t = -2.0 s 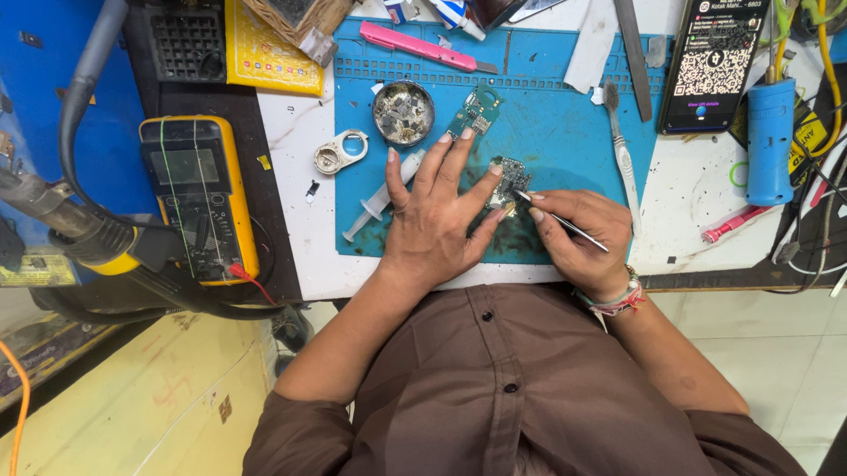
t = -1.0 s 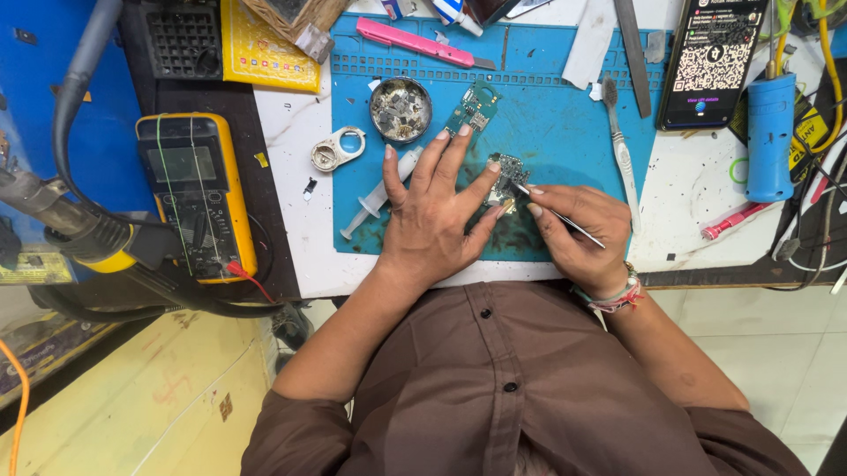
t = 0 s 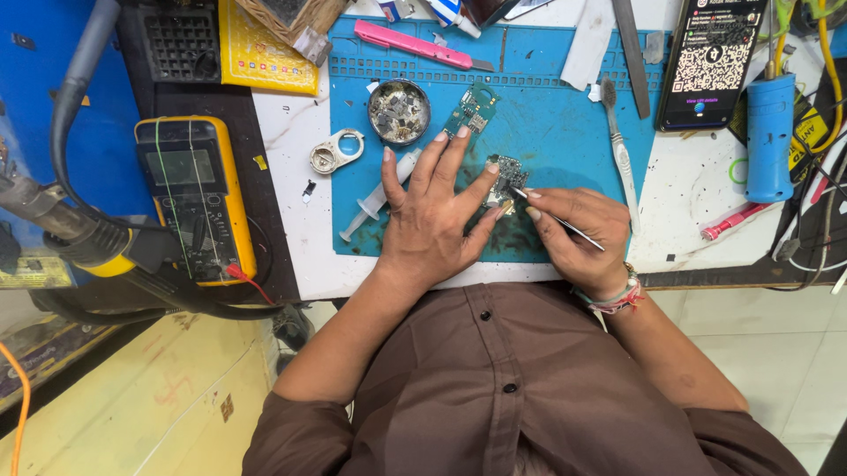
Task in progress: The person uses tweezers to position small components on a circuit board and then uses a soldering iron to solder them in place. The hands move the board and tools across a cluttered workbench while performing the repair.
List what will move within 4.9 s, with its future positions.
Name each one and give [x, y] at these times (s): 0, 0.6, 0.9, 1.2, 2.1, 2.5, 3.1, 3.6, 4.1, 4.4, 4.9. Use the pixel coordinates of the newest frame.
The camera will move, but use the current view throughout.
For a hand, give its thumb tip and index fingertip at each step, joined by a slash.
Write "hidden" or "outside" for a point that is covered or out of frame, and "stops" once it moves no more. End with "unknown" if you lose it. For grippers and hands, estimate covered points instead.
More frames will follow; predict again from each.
metal tweezers: [561, 219] [558, 222] [557, 223] [561, 221] [558, 214] [560, 216] [550, 216] [549, 219] [548, 219] [554, 215] [577, 197]
left hand: [499, 213]/[493, 171] [499, 213]/[493, 170] [500, 212]/[493, 169] [498, 213]/[494, 170] [498, 213]/[494, 170] [498, 213]/[492, 170] [499, 213]/[492, 169] [499, 213]/[492, 169] [497, 213]/[493, 170] [496, 213]/[492, 170] [483, 224]/[495, 173]
right hand: [535, 211]/[532, 197] [530, 214]/[528, 200] [529, 213]/[526, 199] [536, 208]/[535, 195] [531, 204]/[531, 191] [534, 203]/[534, 190] [518, 209]/[519, 192] [518, 211]/[519, 195] [517, 210]/[517, 194] [527, 205]/[527, 189] [556, 187]/[563, 166]

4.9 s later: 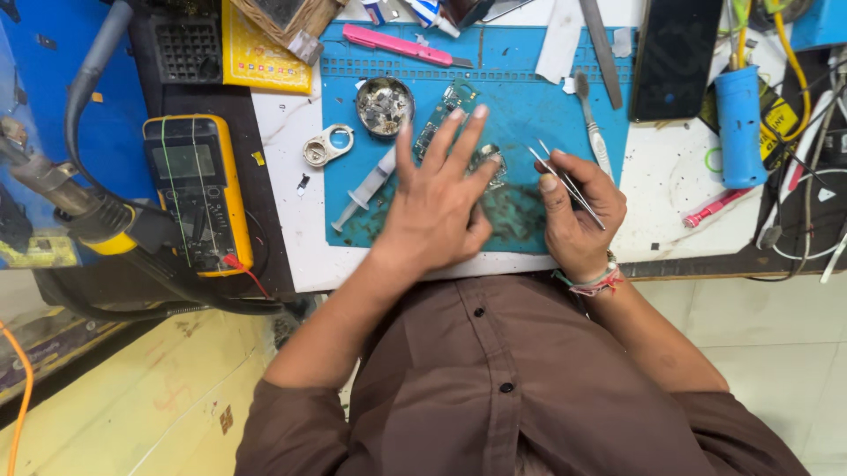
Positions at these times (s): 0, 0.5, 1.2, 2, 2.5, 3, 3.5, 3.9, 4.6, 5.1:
metal tweezers: [569, 185] [536, 187] [542, 218] [557, 200] [554, 198] [552, 201] [552, 202] [560, 200] [539, 192] [534, 194]
small square circuit board: [491, 168] [489, 177] [486, 186] [486, 186] [486, 186] [486, 186] [486, 186] [486, 186] [477, 168] [475, 171]
clear plastic flux syringe: [371, 185] [371, 185] [391, 165] [435, 207] [435, 205] [435, 205] [435, 206] [420, 199] [375, 160] [375, 160]
left hand: [479, 213]/[491, 163] [485, 211]/[459, 174] [423, 192]/[392, 160] [441, 217]/[433, 193] [441, 214]/[433, 193] [440, 216]/[433, 193] [439, 215]/[434, 193] [424, 208]/[415, 186] [477, 205]/[460, 171] [477, 204]/[462, 173]
right hand: [549, 176]/[556, 156] [518, 188]/[520, 157] [517, 205]/[515, 181] [535, 197]/[524, 183] [530, 196]/[522, 182] [528, 198]/[521, 185] [527, 199]/[519, 187] [537, 194]/[528, 184] [513, 186]/[516, 175] [510, 189]/[512, 178]

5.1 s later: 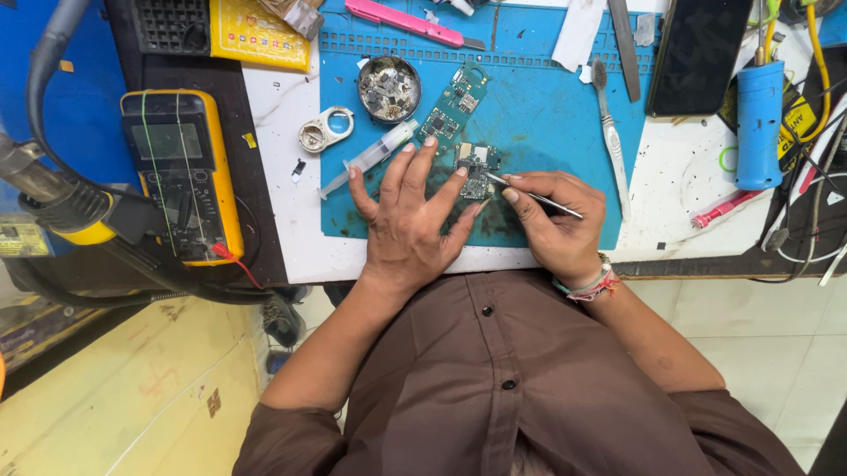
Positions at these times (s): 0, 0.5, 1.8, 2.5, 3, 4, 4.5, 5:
metal tweezers: [536, 197] [524, 245] [460, 227] [464, 220] [465, 221] [456, 216] stops
left hand: [477, 207]/[461, 174] [473, 218]/[483, 197] [471, 212]/[475, 200] [472, 212]/[475, 198] [472, 212]/[475, 199] [462, 208]/[467, 194] stops
right hand: [511, 191]/[513, 180] [495, 228]/[495, 214] outside [533, 228]/[546, 222] [529, 230]/[540, 223] stops

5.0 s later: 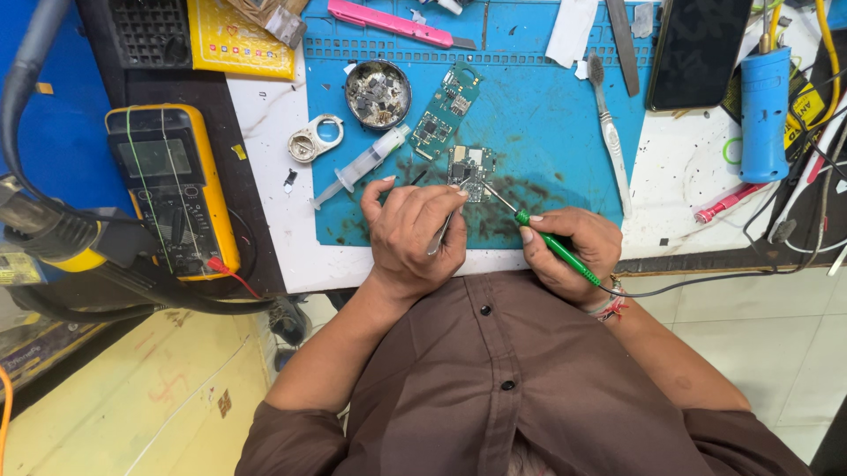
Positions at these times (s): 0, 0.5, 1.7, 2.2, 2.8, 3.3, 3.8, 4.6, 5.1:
green soldering iron: [545, 237] [547, 234] [557, 221] stops
right hand: [526, 227]/[535, 221] [528, 226]/[539, 219] [537, 214]/[545, 209] stops

